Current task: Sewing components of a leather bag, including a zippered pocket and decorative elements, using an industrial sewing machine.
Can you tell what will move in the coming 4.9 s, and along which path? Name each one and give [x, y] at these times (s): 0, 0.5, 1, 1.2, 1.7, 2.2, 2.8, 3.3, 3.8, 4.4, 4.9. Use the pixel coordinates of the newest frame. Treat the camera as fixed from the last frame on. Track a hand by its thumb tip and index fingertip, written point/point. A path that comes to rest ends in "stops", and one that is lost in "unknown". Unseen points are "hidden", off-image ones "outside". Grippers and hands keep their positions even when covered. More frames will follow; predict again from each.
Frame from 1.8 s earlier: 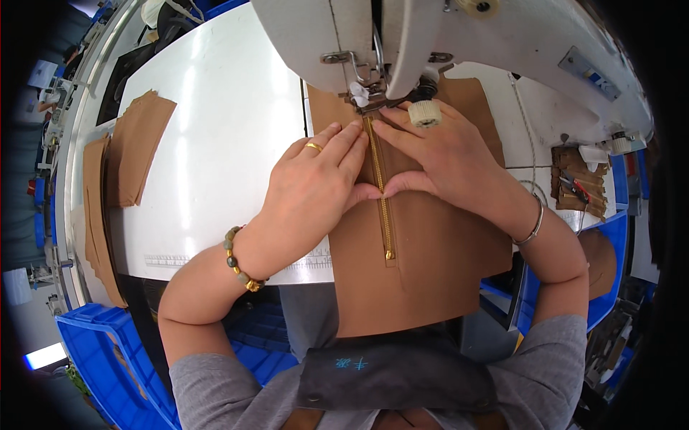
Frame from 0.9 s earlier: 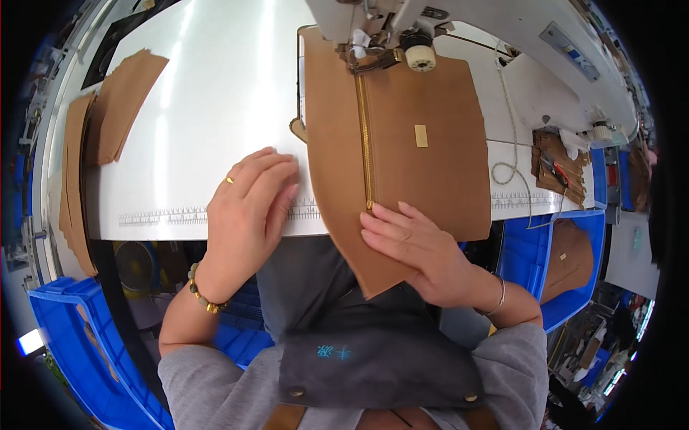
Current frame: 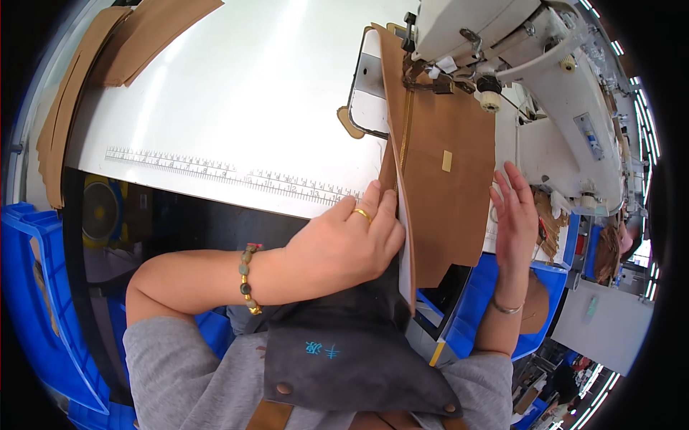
brown leather panel with gold zipper: [436, 163] [441, 163] [443, 161] [441, 159] [431, 163] [414, 166] [416, 164] [417, 163] [416, 163] [422, 141] [427, 125]
left hand: [376, 234]/[377, 218] [376, 232]/[375, 220] [373, 233]/[371, 220] [371, 233]/[370, 221] [368, 239]/[370, 223] [341, 260]/[364, 233] [354, 217]/[377, 158] [357, 229]/[384, 147] [357, 228]/[388, 152] [364, 196]/[391, 123] [374, 163]/[396, 94]
right hand: [519, 191]/[510, 167] [470, 211]/[457, 198] [477, 188]/[468, 176] [475, 169]/[470, 157] [513, 165]/[512, 151] [374, 259]/[376, 215] [374, 264]/[386, 222] [383, 220]/[401, 161] [387, 221]/[403, 160] [387, 193]/[405, 133] [390, 159]/[408, 107]

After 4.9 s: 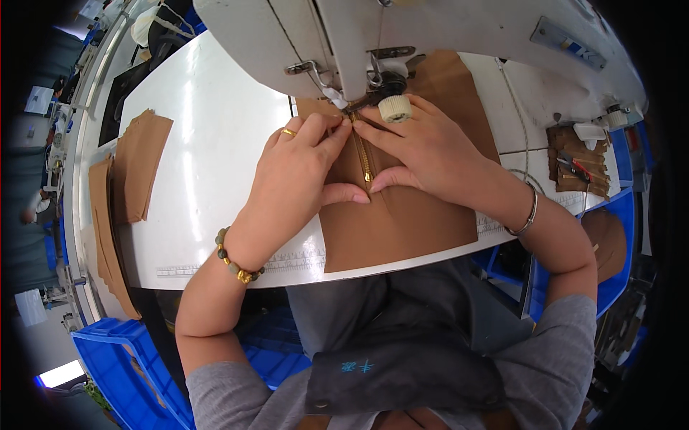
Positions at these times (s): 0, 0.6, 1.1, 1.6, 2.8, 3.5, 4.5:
brown leather panel with gold zipper: [393, 134] [391, 133] [389, 137] [389, 135] [378, 103] [371, 99] [373, 96]
left hand: [359, 201]/[345, 123] [359, 196]/[343, 123] [360, 218]/[345, 162] [365, 222]/[354, 168] [360, 175]/[348, 134] [363, 183]/[351, 135] [361, 173]/[346, 122]
right hand: [374, 187]/[364, 128] [375, 185]/[362, 128] [384, 205]/[376, 161] [385, 204]/[373, 160] [378, 171]/[367, 131] [385, 137]/[373, 113] [374, 164]/[371, 126]

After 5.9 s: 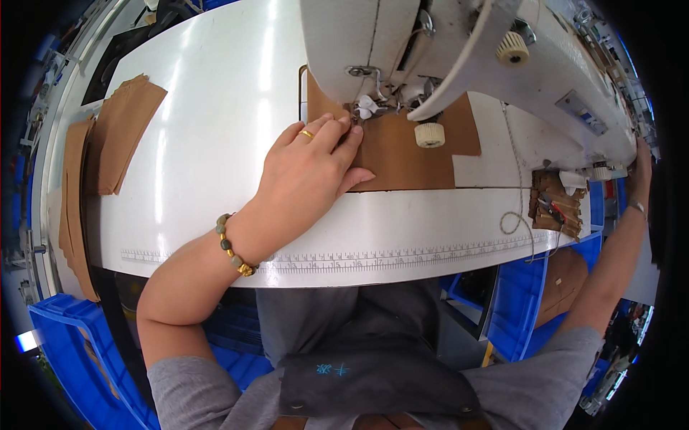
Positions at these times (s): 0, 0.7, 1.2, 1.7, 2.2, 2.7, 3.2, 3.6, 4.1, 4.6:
brown leather panel with gold zipper: [385, 112] [386, 110] [387, 110] [387, 110] [431, 133] [414, 172] [417, 170] [417, 170] [416, 167] [415, 162]
left hand: [364, 173]/[357, 128] [363, 174]/[358, 130] [362, 174]/[357, 128] [360, 172]/[355, 132] [391, 261]/[398, 235] [382, 281]/[367, 253] [364, 203]/[348, 147] [361, 213]/[350, 145] [360, 210]/[351, 143] [359, 205]/[350, 139]

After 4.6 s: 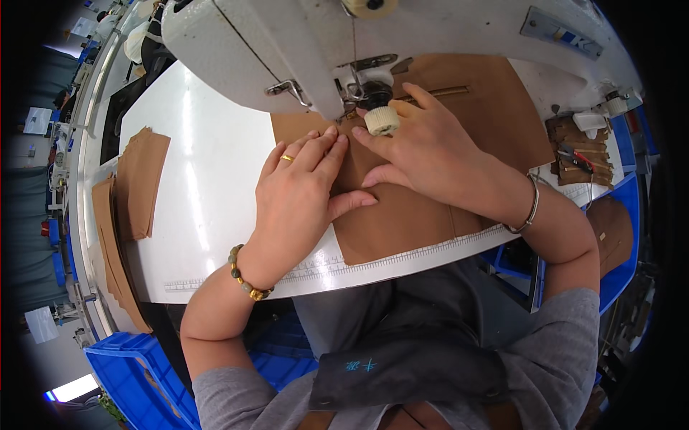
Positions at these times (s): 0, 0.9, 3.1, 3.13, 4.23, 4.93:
brown leather panel with gold zipper: [412, 144] [413, 142] [427, 130] [426, 129] [428, 251] [425, 239]
red-handled thread snips: [577, 160] [577, 160] [577, 160] [577, 160] [608, 154] [389, 143]
left hand: [366, 200]/[341, 139] [366, 194]/[342, 132] [357, 197]/[355, 142] [357, 202]/[354, 145] [358, 307]/[378, 275] [368, 287]/[383, 273]
right hand: [372, 180]/[364, 129] [372, 167]/[365, 124] [237, 274]/[225, 197] [241, 292]/[221, 205] [604, 160]/[603, 137] [409, 150]/[400, 143]

